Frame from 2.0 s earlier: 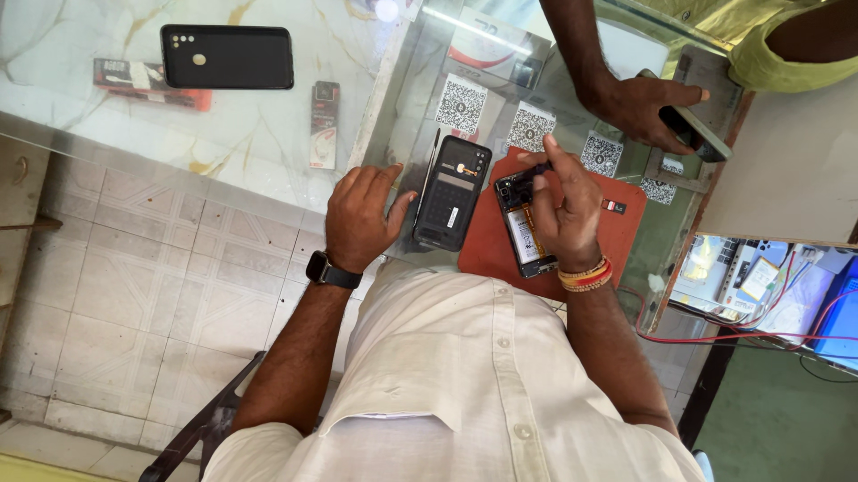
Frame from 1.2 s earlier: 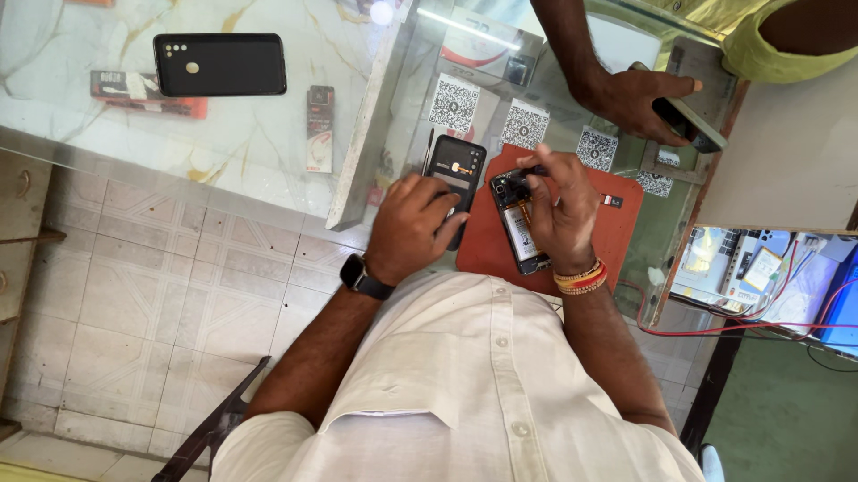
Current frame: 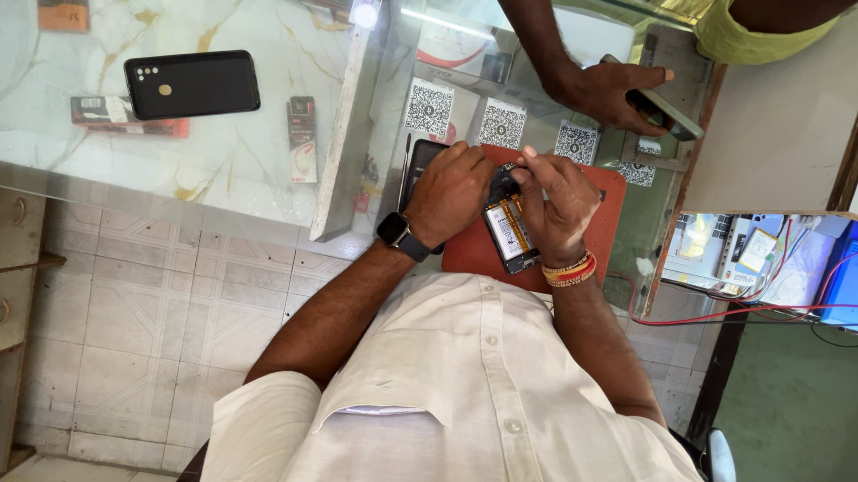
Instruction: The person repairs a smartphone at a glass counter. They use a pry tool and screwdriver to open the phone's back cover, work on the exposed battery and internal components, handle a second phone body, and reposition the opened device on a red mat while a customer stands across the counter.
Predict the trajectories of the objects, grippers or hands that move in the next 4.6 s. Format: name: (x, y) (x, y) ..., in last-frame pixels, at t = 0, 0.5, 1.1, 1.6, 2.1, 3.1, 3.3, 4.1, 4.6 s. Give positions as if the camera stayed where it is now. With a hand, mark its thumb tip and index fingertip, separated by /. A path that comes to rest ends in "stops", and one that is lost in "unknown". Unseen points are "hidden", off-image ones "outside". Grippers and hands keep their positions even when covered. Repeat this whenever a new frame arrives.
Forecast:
small black screwdriver: (523, 169) (519, 171) (520, 169) (522, 165) (519, 163) (513, 153) (515, 152) (510, 150) (521, 145)
left hand: (487, 177)/(487, 177) (490, 179)/(487, 177) (493, 181)/(490, 177) (416, 193)/(418, 184) (404, 186)/(405, 174) (392, 172)/(387, 159) (393, 172)/(388, 160) (399, 168)/(389, 154) (393, 164)/(386, 150)
right hand: (515, 168)/(527, 147) (507, 173)/(517, 144) (516, 167)/(524, 140) (524, 166)/(523, 139) (519, 166)/(526, 135) (506, 156)/(515, 125) (508, 153)/(516, 127) (511, 152)/(518, 121) (517, 148)/(523, 116)

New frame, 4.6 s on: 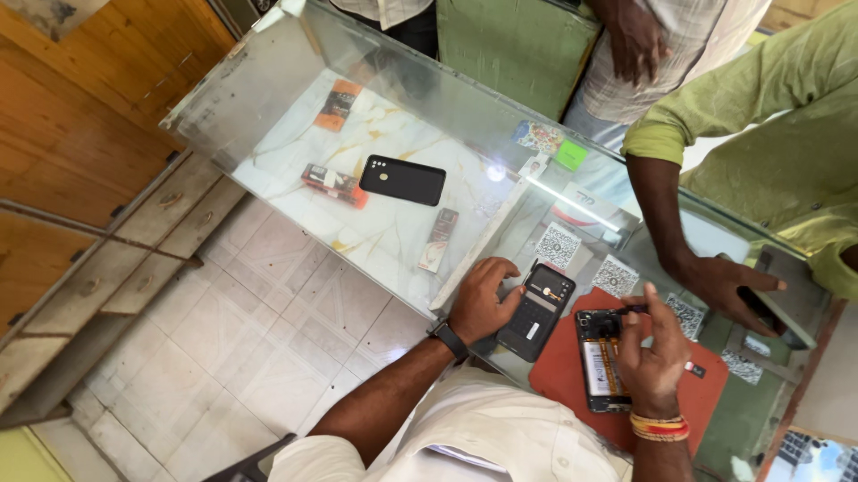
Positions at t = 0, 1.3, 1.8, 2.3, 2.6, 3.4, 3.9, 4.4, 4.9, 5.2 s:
small black screwdriver: (634, 309) (635, 313) (635, 314) (637, 310) (634, 311) (631, 318) (651, 326) stops
left hand: (516, 287)/(514, 275) (508, 278)/(504, 269) (507, 279)/(503, 270) (507, 278)/(504, 269) (509, 279)/(504, 269) (508, 283)/(502, 270) (509, 295)/(509, 287) (525, 319)/(530, 309) (592, 334)/(593, 326) (607, 325)/(614, 320)
right hand: (630, 311)/(643, 287) (633, 315)/(647, 289) (625, 314)/(644, 290) (632, 313)/(651, 287) (630, 316)/(647, 290) (626, 314)/(641, 295) (645, 328)/(678, 305) (651, 328)/(689, 310) (647, 329)/(680, 311) (648, 330)/(683, 312)

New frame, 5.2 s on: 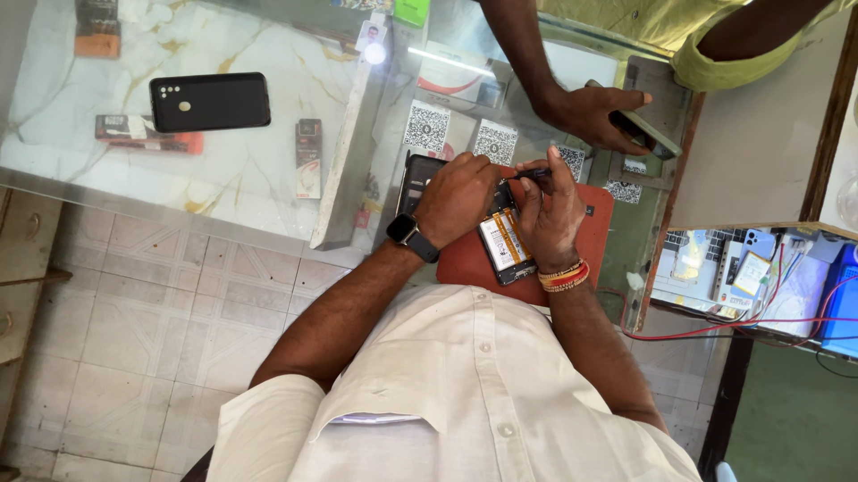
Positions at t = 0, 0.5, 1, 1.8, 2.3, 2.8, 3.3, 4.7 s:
small black screwdriver: (534, 174) (533, 175) (527, 176) (528, 175) (535, 174) (517, 171) (515, 169) (523, 166)
left hand: (492, 185)/(498, 177) (495, 185)/(498, 179) (503, 184)/(502, 176) (500, 182)/(497, 178) (487, 174)/(484, 172) (491, 187)/(496, 178) (494, 182)/(498, 179) (393, 181)/(384, 173)
right hand: (529, 176)/(553, 147) (530, 177)/(554, 150) (517, 179)/(533, 155) (518, 175)/(536, 152) (526, 174)/(548, 148) (517, 174)/(517, 149) (510, 167)/(513, 147) (513, 171)/(521, 141)

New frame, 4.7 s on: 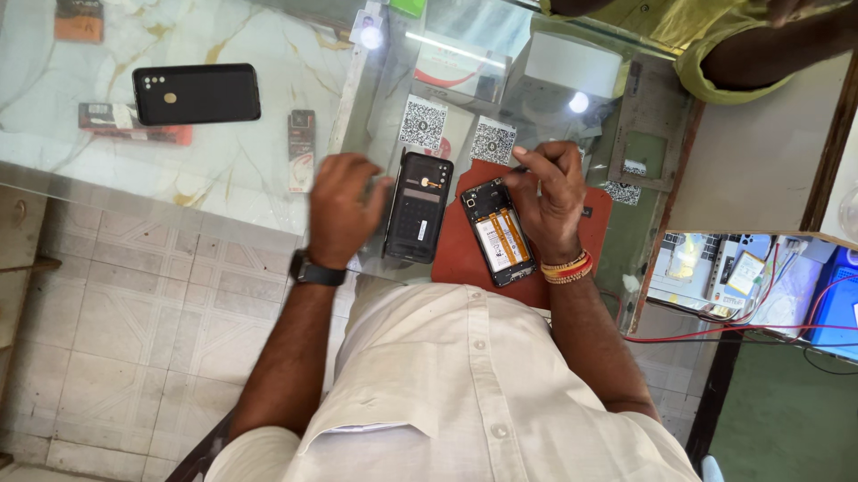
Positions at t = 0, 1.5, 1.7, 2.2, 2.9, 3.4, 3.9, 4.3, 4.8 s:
small black screwdriver: (520, 169) (520, 165) (524, 168) (546, 175) (532, 201) (530, 203) (531, 233) (526, 236) (505, 232)
left hand: (386, 180)/(377, 172) (340, 190)/(333, 183) (341, 191)/(335, 185) (354, 197)/(346, 189) (357, 197)/(350, 190) (378, 204)/(370, 206) (476, 216)/(479, 200) (482, 212)/(484, 194) (478, 220)/(488, 183)
right hand: (509, 172)/(519, 143) (515, 169)/(521, 136) (509, 172)/(528, 139) (533, 180)/(569, 147) (519, 202)/(548, 176) (518, 206)/(542, 176) (527, 225)/(525, 209) (522, 219)/(520, 209) (506, 220)/(502, 211)

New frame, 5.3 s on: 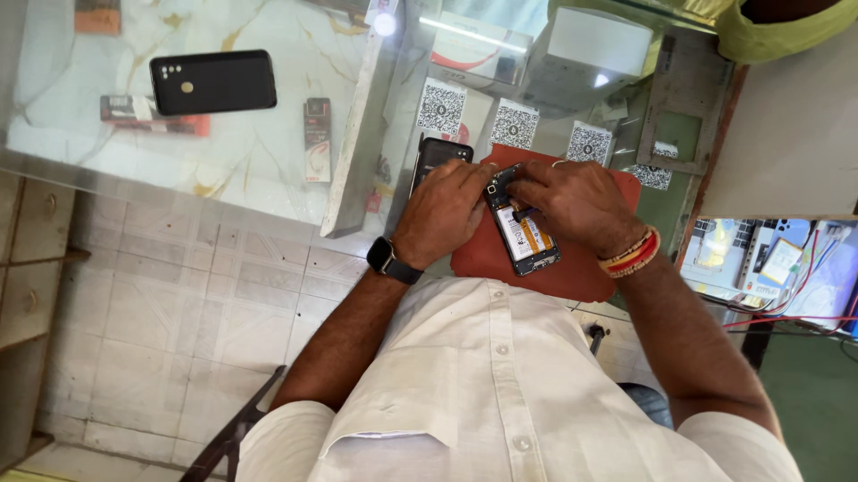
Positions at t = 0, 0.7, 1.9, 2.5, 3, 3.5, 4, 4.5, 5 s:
small black screwdriver: (521, 212) (492, 218) (478, 213) (526, 215) (551, 178) (541, 200) (536, 235) (515, 224) hidden
left hand: (479, 200)/(492, 163) (475, 188)/(491, 175) (468, 193)/(468, 194) (488, 188)/(496, 174) (508, 178)/(504, 171) (505, 177)/(495, 171) (504, 177)/(496, 168) (504, 177)/(501, 162) (505, 176)/(502, 162)
right hand: (527, 208)/(516, 190) (488, 207)/(493, 197) (477, 209)/(497, 205) (516, 194)/(522, 193) (525, 179)/(531, 176) (523, 198)/(529, 191) (518, 220)/(528, 209) (504, 217)/(529, 199) (479, 218)/(499, 202)

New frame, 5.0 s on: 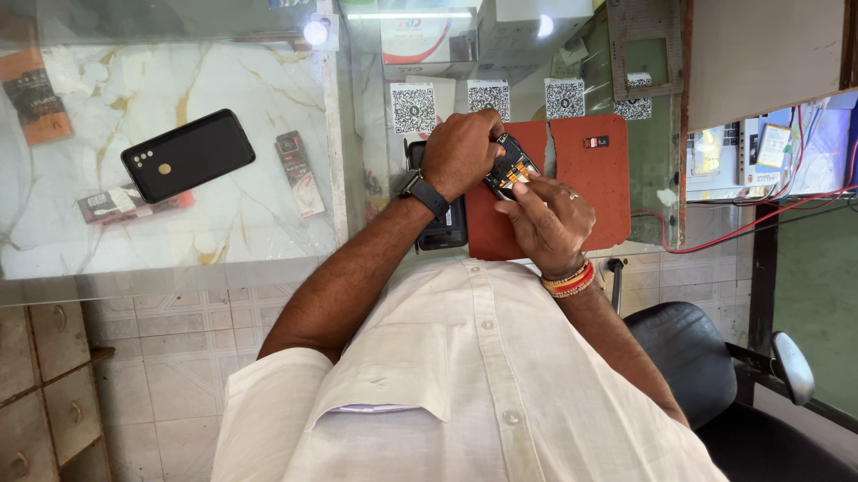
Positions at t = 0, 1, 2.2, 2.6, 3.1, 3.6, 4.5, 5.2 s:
opened smartphone with exposed battery: (521, 185) (522, 184) (524, 191) (526, 188) (516, 180) (517, 182) (513, 160) (526, 166)
small black screwdriver: hidden hidden (585, 175) (550, 228) (531, 217) (532, 218) (628, 199) hidden
black motherboard cover plate: (507, 158) (511, 154) (440, 207) (438, 215) (439, 194) stops
left hand: (504, 149)/(497, 137) (502, 153)/(499, 136) (434, 210)/(424, 194) (448, 255)/(430, 202) (434, 244)/(415, 194) (450, 234)/(435, 201) (451, 144)/(539, 120) (474, 153)/(536, 131)
right hand: (498, 198)/(517, 177) (509, 185)/(522, 161) (582, 182)/(591, 160) (520, 230)/(562, 182) (507, 214)/(549, 184) (507, 217)/(549, 187) (589, 186)/(602, 181) (526, 227)/(560, 176)

